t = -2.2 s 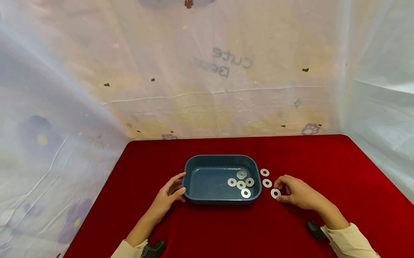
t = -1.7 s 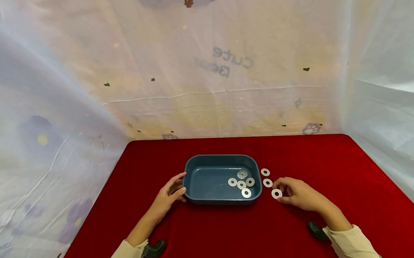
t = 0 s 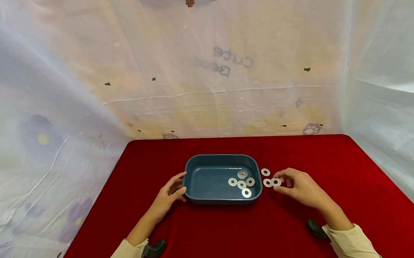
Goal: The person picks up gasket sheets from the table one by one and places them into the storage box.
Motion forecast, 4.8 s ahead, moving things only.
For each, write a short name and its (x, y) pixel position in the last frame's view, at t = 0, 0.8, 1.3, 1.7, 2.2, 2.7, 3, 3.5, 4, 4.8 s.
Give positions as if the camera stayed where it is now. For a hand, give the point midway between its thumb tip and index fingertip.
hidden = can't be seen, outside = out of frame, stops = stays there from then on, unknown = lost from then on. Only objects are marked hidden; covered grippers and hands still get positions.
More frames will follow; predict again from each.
silver metal washer: (276, 182) (269, 169) (257, 169) (250, 166) (239, 160) (230, 163) (229, 162) (230, 163) (231, 171) (231, 171)
right hand: (273, 185) (266, 172) (254, 172) (247, 169) (235, 164) (226, 166) (225, 165) (225, 165) (233, 160) (258, 171)

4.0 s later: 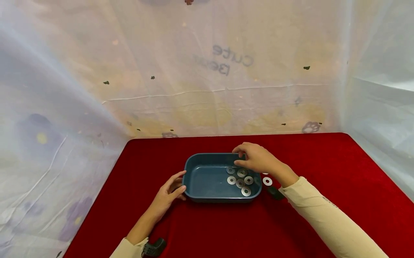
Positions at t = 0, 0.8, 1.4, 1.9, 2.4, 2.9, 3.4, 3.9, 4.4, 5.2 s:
silver metal washer: (267, 181) (267, 181) (267, 181) (267, 183) (269, 183) (269, 184) (270, 181) (271, 175) (271, 172) (263, 171)
right hand: (232, 159) (258, 170) (265, 181) (267, 186) (265, 185) (267, 186) (268, 184) (268, 178) (268, 174) (259, 175)

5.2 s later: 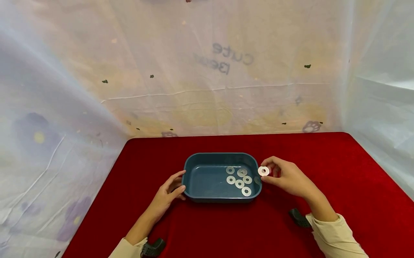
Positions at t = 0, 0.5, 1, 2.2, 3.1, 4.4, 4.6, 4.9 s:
silver metal washer: (263, 171) (249, 175) (236, 180) (231, 192) stops
right hand: (260, 174) (245, 179) (233, 183) (240, 174) (258, 166) (264, 175) stops

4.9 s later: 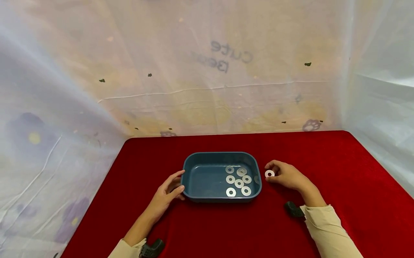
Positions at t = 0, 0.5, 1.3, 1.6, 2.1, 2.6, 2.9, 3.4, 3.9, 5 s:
silver metal washer: (270, 174) (270, 175) (271, 174) (272, 169) (273, 160) (256, 157) (247, 157) (235, 161) (227, 163) (216, 170)
right hand: (265, 175) (266, 176) (268, 177) (269, 172) (269, 163) (253, 160) (244, 161) (231, 165) (223, 166) (223, 166)

